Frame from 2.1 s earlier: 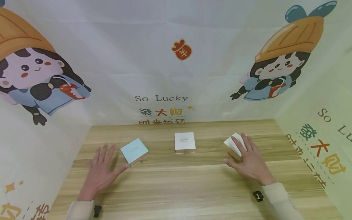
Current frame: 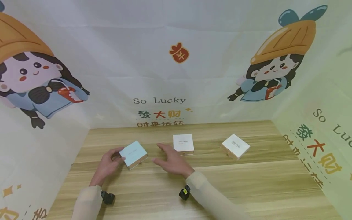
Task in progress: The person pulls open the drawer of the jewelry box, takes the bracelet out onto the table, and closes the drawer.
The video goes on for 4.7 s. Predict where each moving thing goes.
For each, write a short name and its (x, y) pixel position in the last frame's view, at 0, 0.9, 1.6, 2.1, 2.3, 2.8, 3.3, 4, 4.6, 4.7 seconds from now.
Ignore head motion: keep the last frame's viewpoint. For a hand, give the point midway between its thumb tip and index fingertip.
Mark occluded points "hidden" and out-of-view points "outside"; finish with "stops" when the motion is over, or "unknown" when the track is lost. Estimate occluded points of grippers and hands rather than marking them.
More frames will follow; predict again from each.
light blue jewelry box: (134, 155) (134, 155) (134, 156) (136, 160) (136, 162) (136, 166) stops
left hand: (123, 150) (123, 150) (125, 153) (127, 159) (128, 161) (130, 165) (131, 158) (141, 158) (141, 162) (142, 162)
right hand: (153, 148) (141, 151) (143, 150) (144, 152) (144, 152) (143, 153) (147, 150) (148, 163) stops

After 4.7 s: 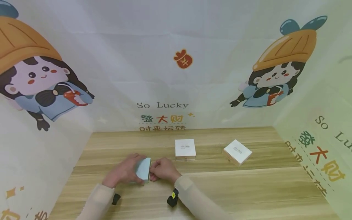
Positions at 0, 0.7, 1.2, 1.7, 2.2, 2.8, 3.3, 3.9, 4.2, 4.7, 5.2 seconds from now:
right hand: (148, 166) (148, 166) (148, 166) (150, 166) (153, 167) (156, 166) (158, 166) (161, 166) (162, 167) (164, 167) (166, 166)

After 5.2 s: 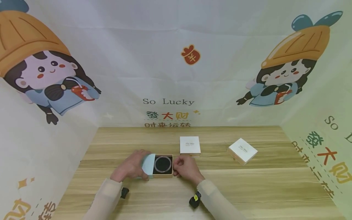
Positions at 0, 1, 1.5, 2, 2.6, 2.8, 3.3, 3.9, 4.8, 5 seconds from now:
right hand: (171, 163) (167, 156) (159, 159) (153, 161) stops

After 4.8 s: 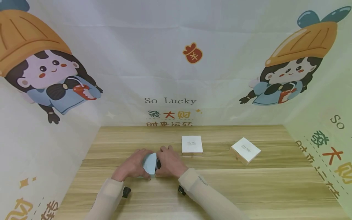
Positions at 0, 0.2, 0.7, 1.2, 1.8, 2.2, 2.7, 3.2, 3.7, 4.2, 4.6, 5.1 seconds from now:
translucent bangle bracelet: (164, 163) (164, 163) (163, 160) (163, 162) (170, 184) (172, 205) (176, 211) stops
right hand: (156, 161) (156, 161) (155, 157) (155, 160) (160, 179) (163, 198) (165, 209) (166, 208) (165, 192) (170, 166) (174, 158) (173, 160)

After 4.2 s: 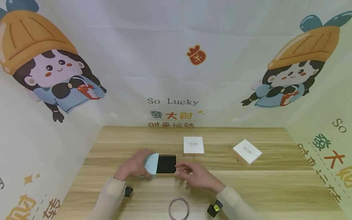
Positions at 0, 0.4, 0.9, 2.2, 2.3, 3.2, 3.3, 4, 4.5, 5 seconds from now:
left hand: (151, 161) (152, 161) (152, 161) (152, 161) (152, 161) (151, 161) (151, 161) (152, 161) (151, 160) (143, 152)
right hand: (171, 166) (176, 159) (175, 160) (169, 161) (168, 162) (161, 162) (160, 162) (157, 162) (157, 157) (156, 150)

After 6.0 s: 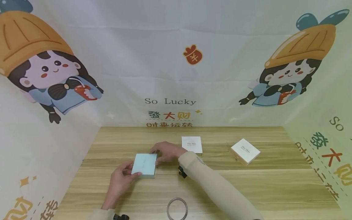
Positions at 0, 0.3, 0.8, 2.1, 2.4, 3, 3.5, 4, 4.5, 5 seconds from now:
left hand: (135, 163) (136, 164) (136, 163) (134, 157) (134, 155) (136, 150) (136, 150) (138, 144) (139, 143) (146, 137)
right hand: (150, 154) (150, 155) (151, 157) (151, 163) (151, 164) (149, 166) (149, 165) (149, 160) (169, 146) (190, 142)

